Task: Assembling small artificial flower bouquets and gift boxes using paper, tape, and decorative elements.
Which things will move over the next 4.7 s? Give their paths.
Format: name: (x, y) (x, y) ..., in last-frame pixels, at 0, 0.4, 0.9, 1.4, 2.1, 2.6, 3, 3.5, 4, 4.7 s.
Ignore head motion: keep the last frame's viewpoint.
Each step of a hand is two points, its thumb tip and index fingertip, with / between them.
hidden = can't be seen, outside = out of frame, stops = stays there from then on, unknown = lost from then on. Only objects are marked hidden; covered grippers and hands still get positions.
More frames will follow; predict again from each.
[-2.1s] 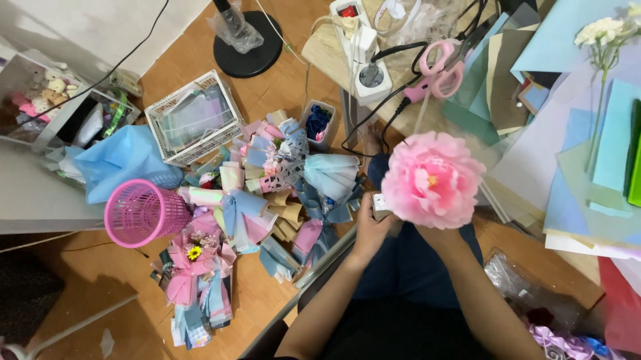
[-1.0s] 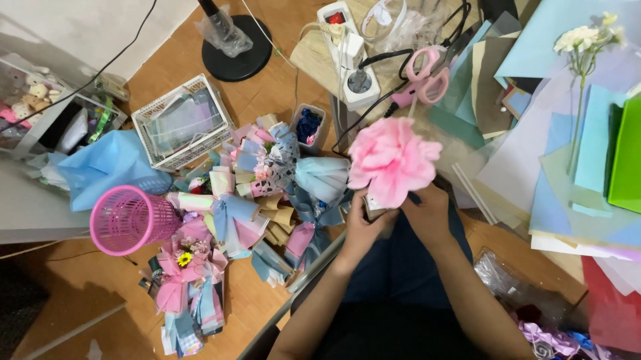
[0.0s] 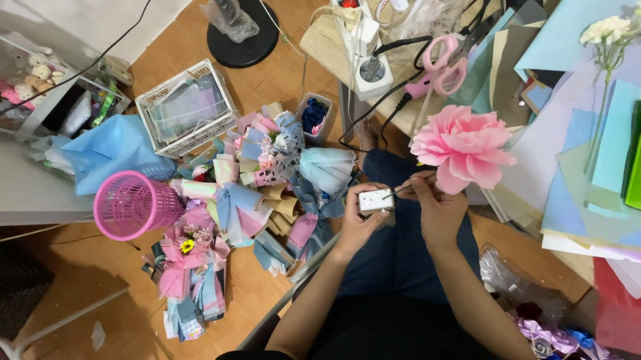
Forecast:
large pink artificial peony: (462, 148) (440, 149) (417, 167) (403, 175) (420, 168) (437, 162) (429, 162) (443, 172) (438, 162) (427, 167)
cardboard-wrapped foam block: (377, 204) (373, 206) (377, 206) (372, 214) (388, 213) (395, 214) (392, 214) (386, 217) (382, 209) (380, 210)
white and cream flower sprig: (610, 37) (610, 37) (610, 37) (610, 37) (615, 36) (499, 168) (491, 211) (375, 163) (399, 176) (347, 171)
left hand: (390, 211)/(375, 190) (384, 212)/(371, 191) (394, 216)/(377, 190) (402, 218)/(382, 183) (404, 224)/(387, 195) (419, 222)/(403, 196) (416, 220)/(400, 194) (409, 223)/(399, 197) (402, 219)/(391, 195) (406, 217)/(395, 191)
right hand: (414, 176)/(413, 177) (402, 177)/(403, 179) (385, 193)/(403, 181) (402, 205)/(399, 203) (592, 143)/(600, 142) (412, 213)/(405, 213) (407, 207)/(398, 207) (396, 208)/(390, 208) (393, 205)/(389, 204) (385, 207)/(383, 202)

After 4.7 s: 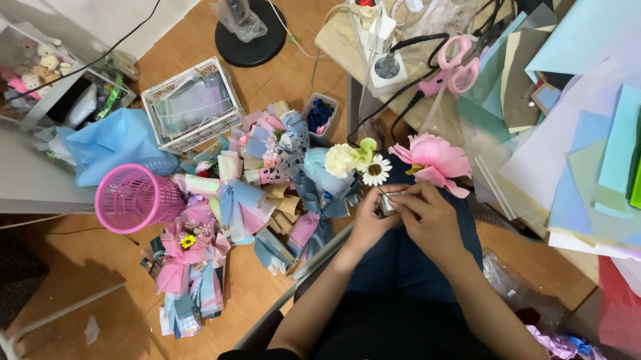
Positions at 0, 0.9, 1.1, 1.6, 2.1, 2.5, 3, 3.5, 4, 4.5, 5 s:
large pink artificial peony: (435, 162) (433, 166) (430, 168) (423, 177) (426, 183) (414, 183) (413, 179) (405, 168) (454, 168) (467, 175) (437, 147)
cardboard-wrapped foam block: (387, 204) (391, 204) (398, 204) (389, 204) (390, 210) (387, 220) (387, 213) (388, 217) (391, 198) (390, 202) (388, 203)
white and cream flower sprig: (358, 162) (364, 176) (356, 178) (349, 171) (345, 171) (363, 168) (354, 155) (352, 147) (366, 150) (355, 160) (355, 160)
left hand: (412, 211)/(402, 186) (413, 211)/(403, 185) (410, 214)/(398, 179) (399, 211)/(387, 178) (381, 199)/(387, 179) (383, 194)/(388, 188) (386, 193)/(383, 177) (392, 196)/(388, 175) (400, 194)/(393, 179) (402, 202)/(392, 184) (401, 202)/(391, 185)
right hand: (393, 200)/(390, 195) (394, 205)/(393, 199) (421, 203)/(419, 210) (409, 196)/(407, 181) (412, 190)/(407, 179) (449, 212)/(442, 205) (465, 219)/(454, 215) (428, 167)/(415, 168) (431, 161)/(416, 167) (430, 171)/(413, 176) (425, 170)/(412, 172)

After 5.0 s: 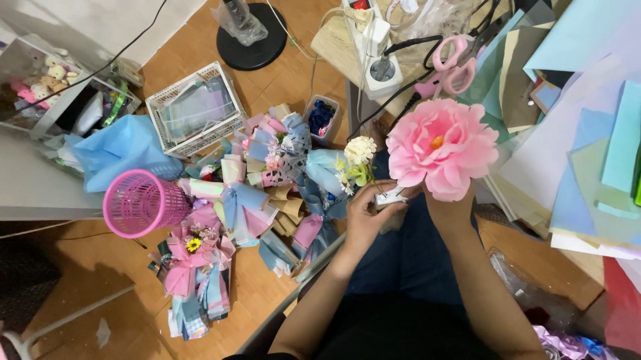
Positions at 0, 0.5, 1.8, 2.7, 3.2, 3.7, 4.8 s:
large pink artificial peony: (441, 147) (444, 150) (419, 141) (399, 150) (411, 155) (403, 158) (397, 159)
white and cream flower sprig: (357, 163) (347, 161) (345, 156) (342, 149) (353, 153) (347, 152) (335, 155)
left hand: (404, 204)/(395, 187) (400, 201)/(389, 187) (393, 199)/(385, 187) (395, 195)/(389, 187) (397, 197)/(391, 185) (394, 197)/(388, 178) (393, 190)/(385, 171)
right hand: (428, 171)/(415, 173) (416, 171)/(406, 170) (375, 177)/(370, 167) (400, 177)/(403, 160) (394, 181)/(397, 161) (393, 183)/(399, 160) outside

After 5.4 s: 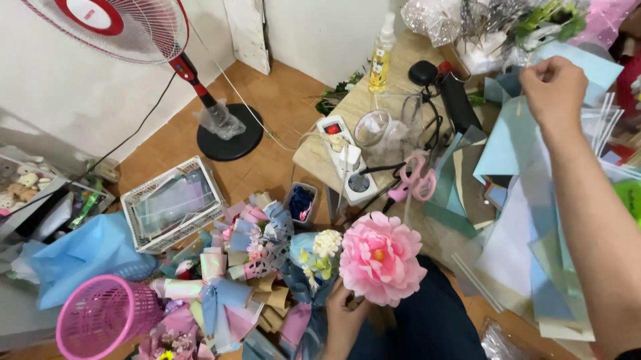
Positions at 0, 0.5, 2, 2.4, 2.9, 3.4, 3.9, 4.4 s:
large pink artificial peony: (382, 258) (410, 271) (409, 287) (397, 276) (411, 270) (407, 271) (401, 268) (382, 262)
cardboard-wrapped foam block: (379, 315) (387, 329) (396, 342) (392, 336) (394, 332) (394, 332) (395, 333) (385, 328)
white and cream flower sprig: (320, 255) (342, 257) (343, 271) (333, 266) (347, 256) (345, 258) (340, 256) (319, 251)
green leaf sprig on a skewer: (549, 22) (589, 172) (461, 264) (459, 263) (471, 248) (462, 249) (446, 246) (425, 241)
left hand: (377, 294)/(367, 274) (391, 310)/(385, 293) (402, 319)/(391, 295) (392, 312)/(382, 291) (398, 310)/(387, 285) (398, 309)/(387, 285) (397, 308)/(387, 286) (383, 306)/(368, 283)
right hand: (533, 72)/(533, 80) (564, 243)/(561, 241) (427, 285)/(434, 288) (418, 290)/(427, 299) (423, 281)/(433, 270) (418, 285)/(426, 272) (415, 286)/(423, 271) (422, 300)/(427, 286)

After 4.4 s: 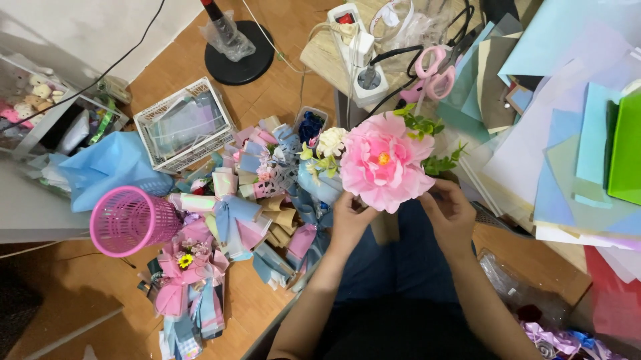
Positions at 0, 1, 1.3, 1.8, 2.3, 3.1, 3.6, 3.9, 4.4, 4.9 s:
large pink artificial peony: (387, 161) (603, 168) (612, 119) (637, 62) (620, 34) (631, 42) stops
cardboard-wrapped foam block: (384, 226) (488, 231) (496, 238) (514, 209) (521, 169) (526, 175) stops
white and cream flower sprig: (324, 151) (524, 119) (538, 79) (570, 24) (567, 11) (577, 15) stops
green leaf sprig on a skewer: (434, 143) outside outside outside outside outside stops
left hand: (383, 202)/(371, 181) (502, 238)/(490, 189) (487, 243)/(482, 209) (457, 237)/(458, 225) (488, 232)/(484, 205) (469, 213)/(473, 212) (517, 128)/(520, 122) (512, 133)/(505, 123) (529, 126)/(531, 116) (535, 126)/(541, 120)
right hand: (422, 193)/(429, 181) (501, 232)/(522, 211) (523, 228)/(537, 207) (553, 189)/(560, 172) (557, 153)/(570, 140) (593, 206)/(585, 197) (593, 158)/(578, 155) (587, 152)/(573, 149) (600, 165)/(589, 165) (599, 156)/(587, 157)

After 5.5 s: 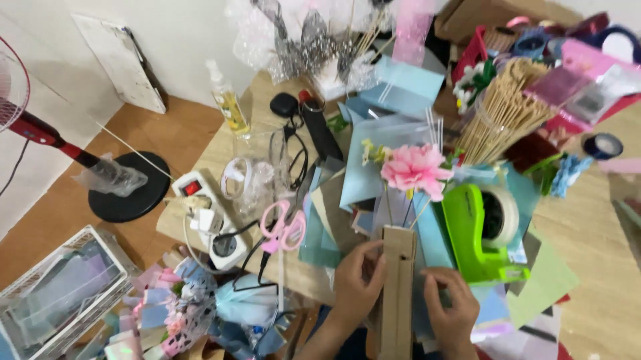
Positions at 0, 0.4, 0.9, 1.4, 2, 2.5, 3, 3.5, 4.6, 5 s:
left hand: (384, 257)/(385, 244) (384, 263)/(385, 250) (387, 256)/(388, 246) (376, 262)/(380, 257) (367, 257)/(371, 253) (377, 265)/(377, 266) (352, 276)/(378, 291) (366, 282)/(383, 295) (370, 291)/(388, 304) (370, 281)/(384, 299)
right hand: (432, 276)/(426, 277) (435, 281)/(427, 283) (424, 274)/(420, 277) (422, 269)/(419, 278) (419, 266)/(419, 279) (419, 266)/(419, 279) (423, 266)/(421, 277) (422, 266)/(418, 278) (405, 272)/(418, 249) (408, 269)/(413, 254)

